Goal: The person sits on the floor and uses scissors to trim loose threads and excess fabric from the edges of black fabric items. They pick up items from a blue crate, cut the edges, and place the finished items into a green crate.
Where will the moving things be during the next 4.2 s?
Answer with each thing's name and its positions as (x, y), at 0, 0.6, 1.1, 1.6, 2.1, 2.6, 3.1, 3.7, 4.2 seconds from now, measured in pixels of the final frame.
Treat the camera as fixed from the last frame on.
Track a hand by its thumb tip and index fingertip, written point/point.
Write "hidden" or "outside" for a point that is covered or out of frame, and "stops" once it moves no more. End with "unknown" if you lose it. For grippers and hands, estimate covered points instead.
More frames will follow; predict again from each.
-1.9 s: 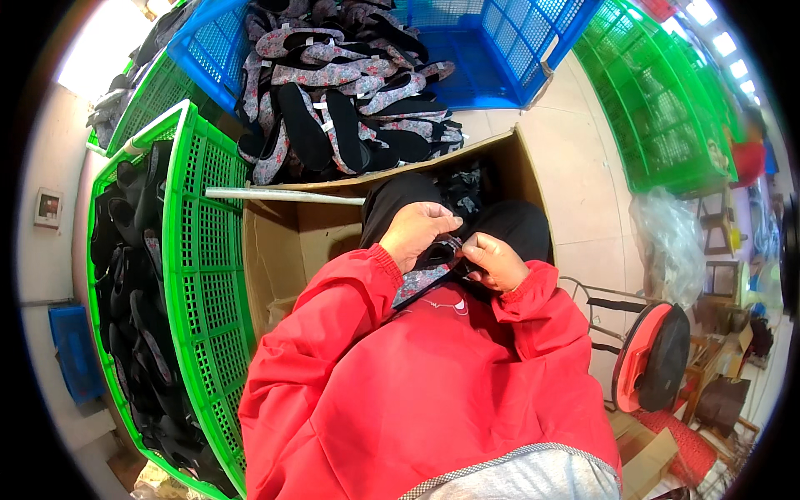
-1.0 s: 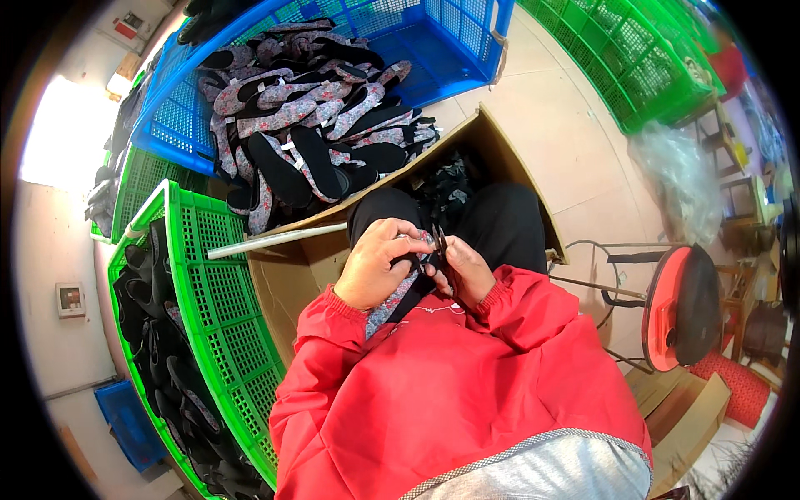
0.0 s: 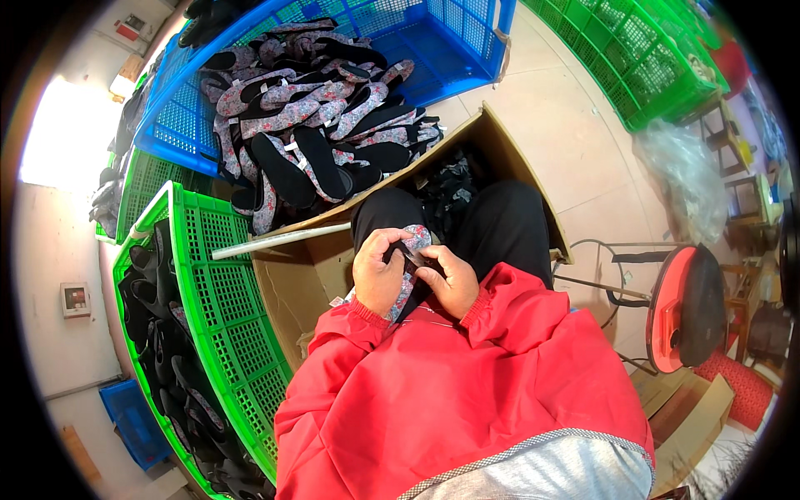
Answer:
black fabric shoe with floral lining: (408, 272) (409, 272) (406, 272) (405, 274) (401, 273) (390, 275) (405, 274) (403, 298) (401, 309)
small black thread scissors: (429, 261) (439, 240) (434, 236) (497, 198) (441, 247) (409, 212) (430, 209) (431, 240) (414, 248)
left hand: (393, 251)/(405, 237) (398, 250)/(407, 237) (399, 249)/(405, 236) (396, 245)/(400, 233) (389, 273)/(387, 247) (375, 246)/(369, 232) (393, 241)/(393, 216) (392, 284)/(395, 266) (366, 265)/(400, 267)
right hand: (418, 272)/(422, 252) (445, 240)/(441, 233) (424, 244)/(428, 235) (479, 202)/(478, 208) (419, 268)/(426, 232) (410, 235)/(404, 202) (417, 227)/(418, 205) (424, 268)/(411, 241) (406, 272)/(398, 261)

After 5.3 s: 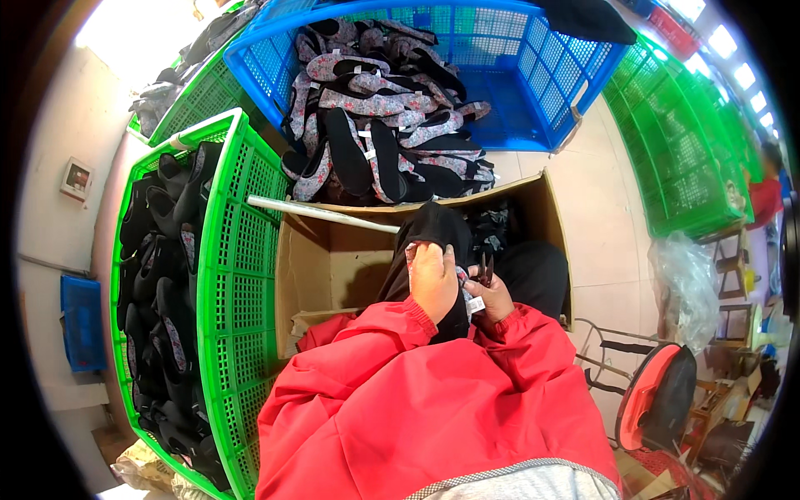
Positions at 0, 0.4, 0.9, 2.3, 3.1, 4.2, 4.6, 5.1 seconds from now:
black fabric shoe with floral lining: (448, 290) (439, 275) (436, 277) (432, 282) (433, 280) (427, 270) stops
small black thread scissors: (485, 269) (481, 281) (473, 287) (478, 285) (478, 286) (414, 309) (407, 316) (419, 297)
left hand: (450, 249)/(445, 246) (422, 241)/(422, 225) (416, 256)/(415, 245) (410, 301)/(406, 296) (410, 312)/(403, 311) (382, 297)/(379, 299) (388, 295)/(383, 298) (382, 290)/(377, 287)
right hand: (467, 281)/(466, 275) (460, 287)/(466, 282) (454, 292)/(455, 280) (453, 291)/(466, 289) (454, 291)/(467, 289) (418, 318)/(424, 303) (416, 326)/(423, 308) (429, 304)/(429, 287)

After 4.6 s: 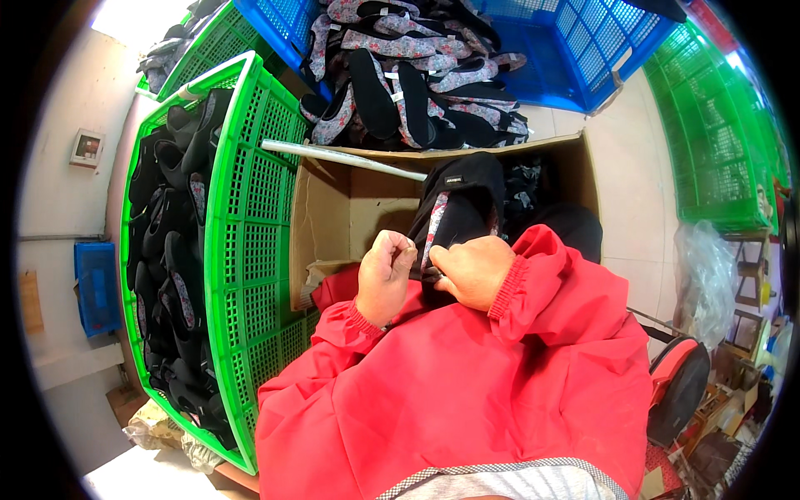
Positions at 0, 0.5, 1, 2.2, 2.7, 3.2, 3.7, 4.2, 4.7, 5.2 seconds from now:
small black thread scissors: (432, 272) (447, 253) (502, 264) (486, 288) (485, 287) (485, 288) (484, 287) (495, 276) stops
left hand: (412, 249)/(407, 251) (406, 242)/(400, 239) (447, 238)/(451, 226) (465, 284)/(466, 281) stops
right hand: (442, 284)/(450, 266) (457, 262)/(459, 242) (507, 269)/(508, 255) (489, 298)/(486, 287) (485, 301)/(487, 287) (484, 300)/(486, 288) (483, 296)/(485, 287) (493, 286)/(492, 274) stops

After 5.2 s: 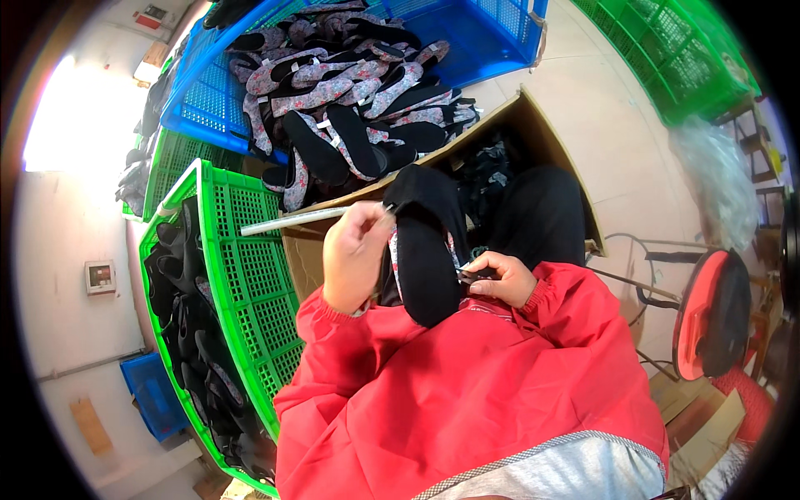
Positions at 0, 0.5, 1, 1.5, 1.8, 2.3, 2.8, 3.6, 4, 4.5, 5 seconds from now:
small black thread scissors: (472, 275) (473, 274) (474, 271) (466, 226) (443, 204) (443, 201) (473, 229) stops
left hand: (390, 219)/(389, 220) (429, 178)/(434, 168) (438, 210)/(437, 204) (421, 180)/(422, 180) (425, 179)/(426, 179) (423, 178)/(424, 178) (455, 156)/(462, 148) (446, 199)/(440, 190) (468, 163)/(477, 150) (440, 218)/(446, 206) (473, 164)/(477, 156)
right hand: (473, 288)/(467, 275) (474, 285)/(469, 274) (473, 282)/(468, 272) (467, 237)/(466, 226) (446, 214)/(453, 208) (447, 206)/(450, 203) (462, 241)/(465, 231) stops

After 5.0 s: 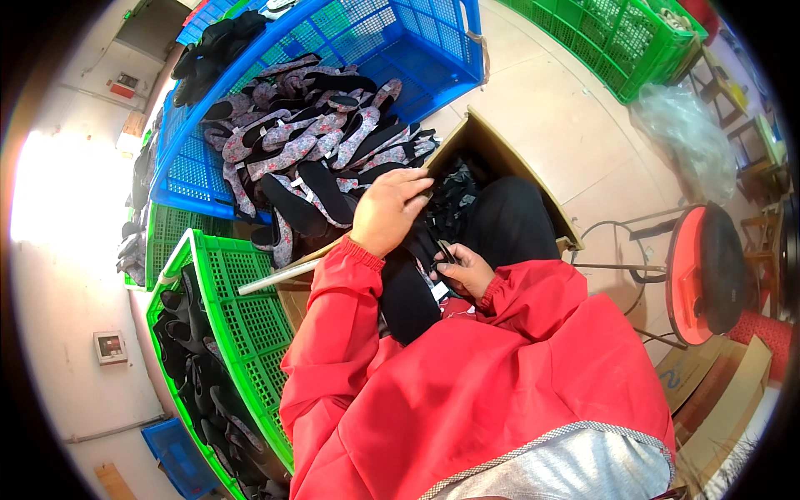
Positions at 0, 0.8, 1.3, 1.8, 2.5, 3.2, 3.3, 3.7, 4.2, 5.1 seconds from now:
black fabric shoe with floral lining: (408, 281) (400, 273) (405, 275) (409, 278) (408, 278) (338, 281) (343, 280) (347, 278) (377, 243) (427, 279)
small black thread scissors: (445, 252) (440, 259) (446, 258) (449, 261) (448, 259) (453, 253) (453, 253) (454, 251) (461, 246) (444, 276)
left hand: (425, 195)/(428, 186) (370, 272)/(362, 256) (383, 278)/(374, 272) (390, 285)/(376, 290) (393, 301)/(384, 295) (307, 279)/(305, 278) (307, 280)/(306, 278) (315, 280)/(314, 274) (384, 243)/(378, 246) (405, 281)/(415, 280)
right hand: (441, 266)/(440, 258) (429, 274)/(430, 261) (436, 273)/(441, 268) (437, 276)/(447, 271) (437, 275)/(444, 272) (445, 266)/(443, 260) (444, 266)/(443, 260) (446, 265)/(446, 264) (446, 256)/(442, 236) (444, 309)/(439, 284)

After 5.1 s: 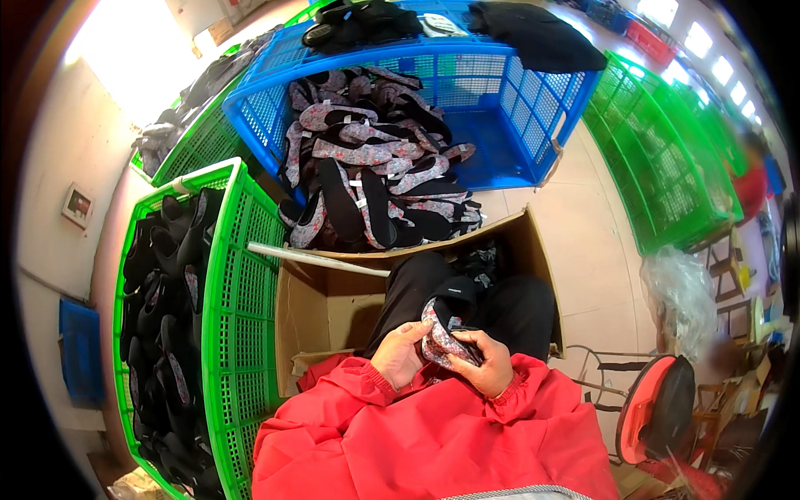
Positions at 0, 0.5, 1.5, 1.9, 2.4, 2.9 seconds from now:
black fabric shoe with floral lining: (448, 327) (433, 321) (425, 301) (425, 302) (422, 298) (430, 289)
small black thread scissors: (465, 331) (452, 309) (441, 263) (442, 264) (449, 275) (450, 289)
left hand: (427, 320)/(435, 324) (415, 314)/(413, 311) (420, 320)/(413, 314) (423, 320)/(414, 315) (409, 316)/(402, 316) (399, 296)/(397, 293)
right hand: (452, 358)/(457, 336) (434, 326)/(440, 315) (423, 277)/(423, 280) (423, 276)/(425, 279) (431, 279)/(435, 282) (431, 297)/(443, 284)

